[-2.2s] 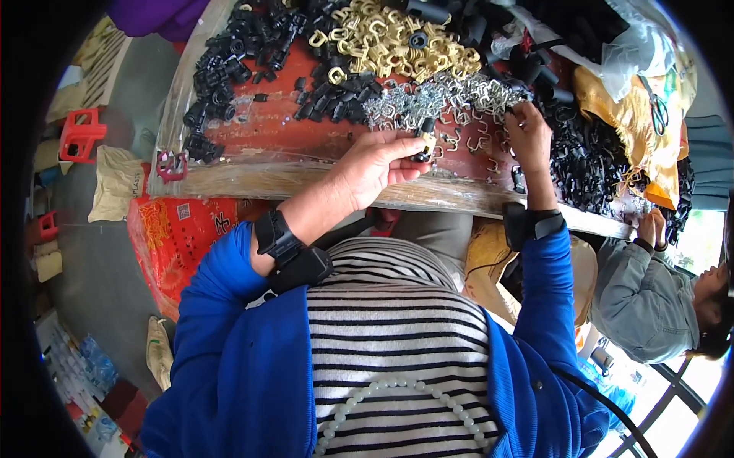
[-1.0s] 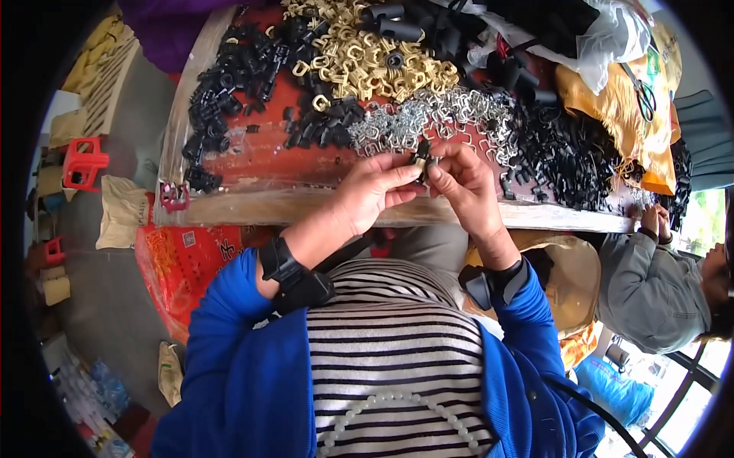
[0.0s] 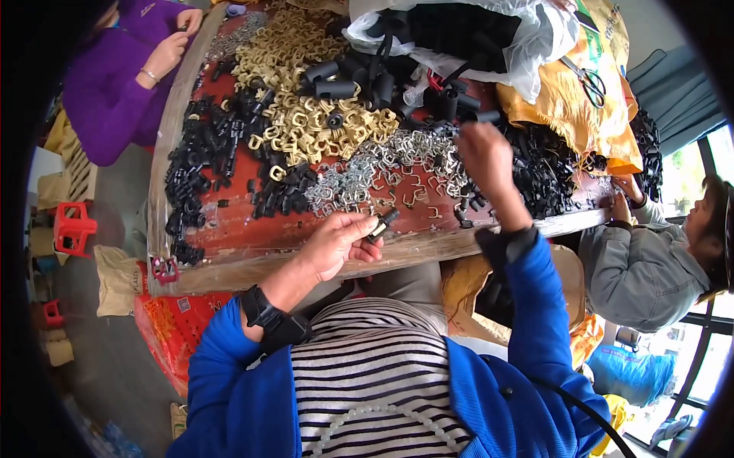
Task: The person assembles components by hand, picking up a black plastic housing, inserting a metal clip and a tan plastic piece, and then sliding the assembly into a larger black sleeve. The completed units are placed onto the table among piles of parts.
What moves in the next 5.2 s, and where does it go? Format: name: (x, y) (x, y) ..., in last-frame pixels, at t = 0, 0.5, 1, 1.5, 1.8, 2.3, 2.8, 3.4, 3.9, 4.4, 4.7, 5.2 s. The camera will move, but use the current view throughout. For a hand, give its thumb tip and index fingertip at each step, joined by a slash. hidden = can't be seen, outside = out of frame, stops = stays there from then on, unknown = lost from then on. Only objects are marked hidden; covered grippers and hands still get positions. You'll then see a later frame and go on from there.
black plastic housing: (382, 224) (380, 226) (380, 240) (391, 219) (390, 228) hidden hidden hidden hidden hidden hidden hidden
large black sleeve: (487, 117) (475, 124) (504, 156) (419, 211) (411, 222) (414, 268) (405, 250) (402, 240) (404, 289) (386, 255) (398, 308) (376, 278)
left hand: (370, 220)/(381, 231) (368, 219)/(381, 222) (366, 237)/(381, 235) (381, 216)/(392, 210) (387, 226)/(396, 220) (393, 255)/(398, 243) (386, 237)/(392, 228) (383, 228)/(389, 222) (388, 254)/(398, 227) (373, 183)/(385, 156) (411, 252)/(430, 178) (397, 209)/(418, 166)
right hand: (463, 138)/(466, 131) (475, 128)/(485, 116) (492, 163)/(503, 142) (419, 233)/(419, 198) (409, 243)/(411, 207) (412, 272)/(407, 245) (394, 256)/(402, 232) (387, 251)/(391, 213) (396, 316)/(368, 246) (378, 277)/(366, 220) (391, 313)/(380, 273) (382, 287)/(377, 247)

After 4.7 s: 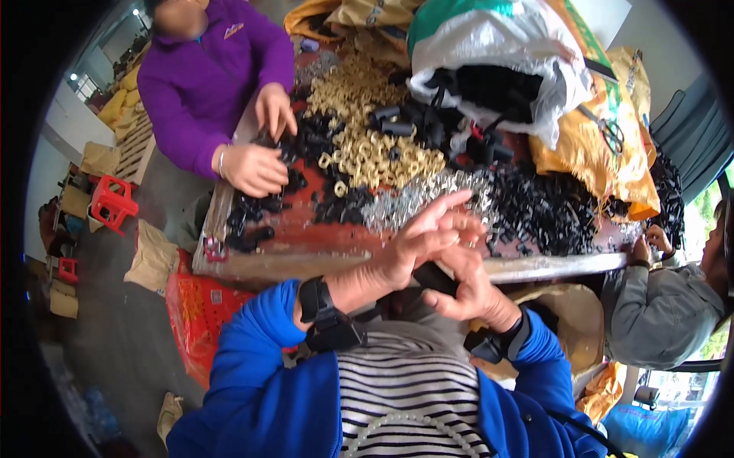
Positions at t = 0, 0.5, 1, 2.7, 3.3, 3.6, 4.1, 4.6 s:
large black sleeve: (436, 278) (426, 263) hidden hidden hidden hidden hidden hidden
black plastic housing: hidden hidden (329, 172) (321, 207) (371, 209) (383, 217) (394, 247) (395, 242)
left hand: (451, 234)/(467, 196) (442, 210)/(459, 188) (334, 179)/(334, 166) (325, 199)/(330, 202) (382, 219)/(384, 214) (378, 219)/(393, 217) (384, 243)/(398, 245) (389, 241)/(402, 241)
right hand: (427, 297)/(422, 264) (422, 274)/(421, 246) (541, 291)/(544, 289) (385, 225)/(388, 221) (394, 219)/(394, 222) (396, 230)/(397, 230) (400, 256)/(398, 252) (401, 250)/(400, 242)

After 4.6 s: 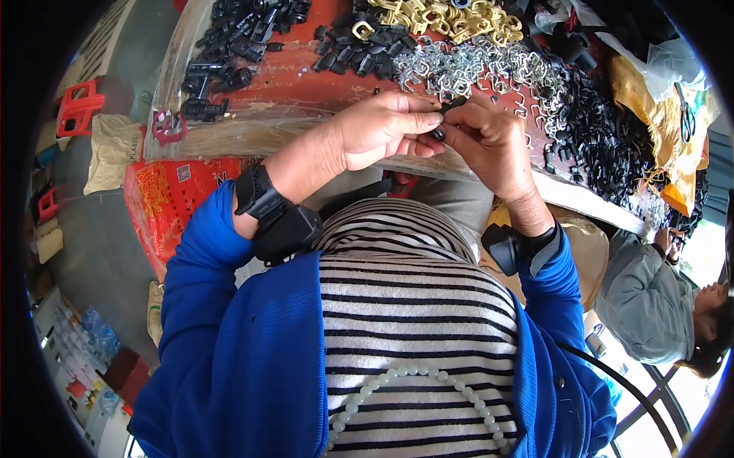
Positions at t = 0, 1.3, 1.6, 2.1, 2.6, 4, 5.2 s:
black plastic housing: (443, 119) (465, 121) (463, 125) (479, 104) (487, 99) (485, 108) (486, 134)
metal clip: hidden hidden (529, 101) (495, 110) (494, 115) (495, 127) (488, 148)
left hand: (436, 116)/(451, 119) (449, 117)/(465, 126) (444, 123)/(460, 131) (460, 104)/(475, 113) (468, 93)/(487, 105) (458, 107)/(479, 105) (467, 135)/(480, 138)
right hand: (449, 131)/(450, 121) (518, 87)/(521, 77) (533, 99)/(532, 93) (510, 112)/(502, 103) (496, 117)/(489, 110) (502, 130)/(496, 133) (498, 149)/(508, 154)

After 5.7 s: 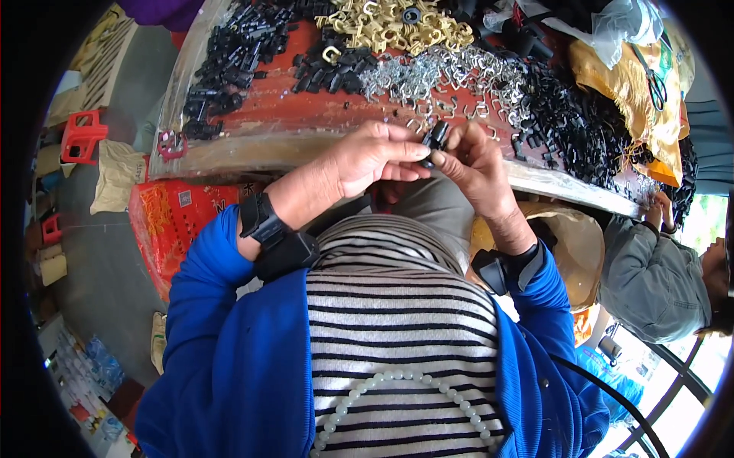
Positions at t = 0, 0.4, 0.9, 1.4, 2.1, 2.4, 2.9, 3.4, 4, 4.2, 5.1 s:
black plastic housing: (435, 142) (417, 107) (409, 98) (421, 108) (428, 110) (434, 125) (435, 121) (436, 134) (435, 110) (436, 108) (451, 138)
tan plastic piece: hidden (461, 54) (469, 69) (475, 115) (481, 119) (457, 135) (436, 127) (437, 142) (436, 118) (436, 116) (441, 113)
small black plastic piece: hidden hidden hidden hidden hidden hidden hidden (516, 143) (457, 123) (446, 117) hidden
left hand: (422, 148)/(432, 149) (404, 110)/(413, 114) (396, 105)/(409, 105) (408, 114)/(421, 114) (417, 117)/(427, 117) (423, 132)/(433, 128) (424, 123)/(435, 125) (425, 135)/(435, 138) (428, 114)/(436, 117) (427, 112)/(435, 113) (439, 135)/(448, 145)
right hand: (438, 157)/(448, 153) (461, 62)/(461, 58) (466, 80)/(468, 75) (477, 119)/(481, 110) (487, 115)/(484, 120) (472, 119)/(467, 125) (441, 112)/(445, 112) (519, 149)/(525, 148) (468, 123)/(465, 127) (455, 119)/(450, 126) (442, 153)/(455, 131)

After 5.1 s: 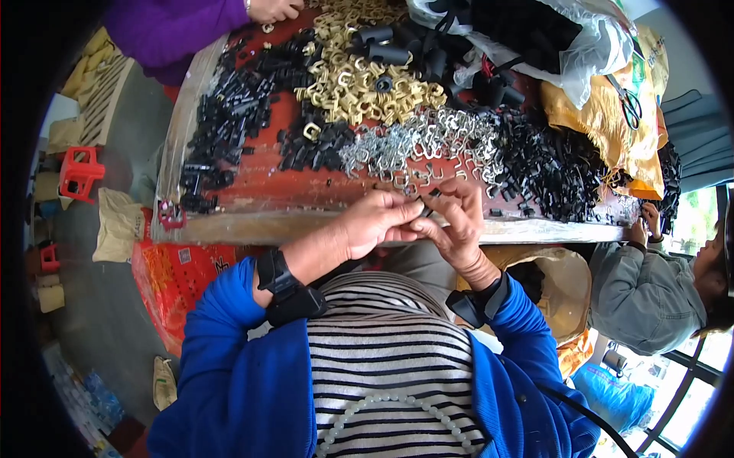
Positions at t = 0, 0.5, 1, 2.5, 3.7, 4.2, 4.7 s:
black plastic housing: (427, 204) (422, 171) (411, 178) (408, 191) hidden hidden hidden
large black sleeve: hidden (498, 88) (468, 147) (437, 216) hidden hidden hidden
left hand: (415, 203)/(425, 210) (413, 173)/(422, 180) (396, 176)/(405, 172) (418, 201)/(423, 180) (301, 110)/(307, 94) (300, 114)/(297, 108) (314, 155)/(312, 154)
right hand: (419, 220)/(430, 197) (494, 98)/(509, 95) (463, 153)/(480, 136) (435, 255)/(424, 183) (552, 239)/(559, 232) (384, 181)/(382, 175) (377, 170)/(379, 167)

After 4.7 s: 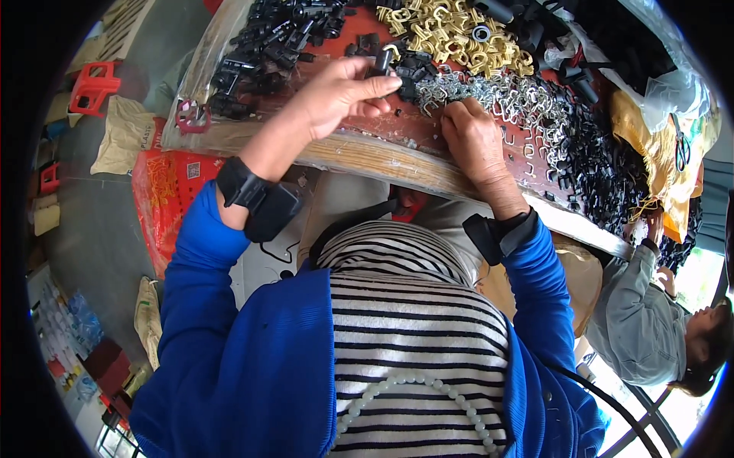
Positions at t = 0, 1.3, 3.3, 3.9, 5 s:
black plastic housing: (382, 66) (448, 121) (460, 138) (468, 130) (486, 145)
left hand: (396, 79)/(389, 80) (457, 123)/(463, 125) (447, 132)/(460, 140) (455, 123)/(465, 132) (469, 138)/(479, 146)
right hand: (448, 118)/(451, 115) (471, 135)/(466, 136) (520, 125)/(523, 124) (526, 117)/(523, 122) (499, 156)/(506, 155)

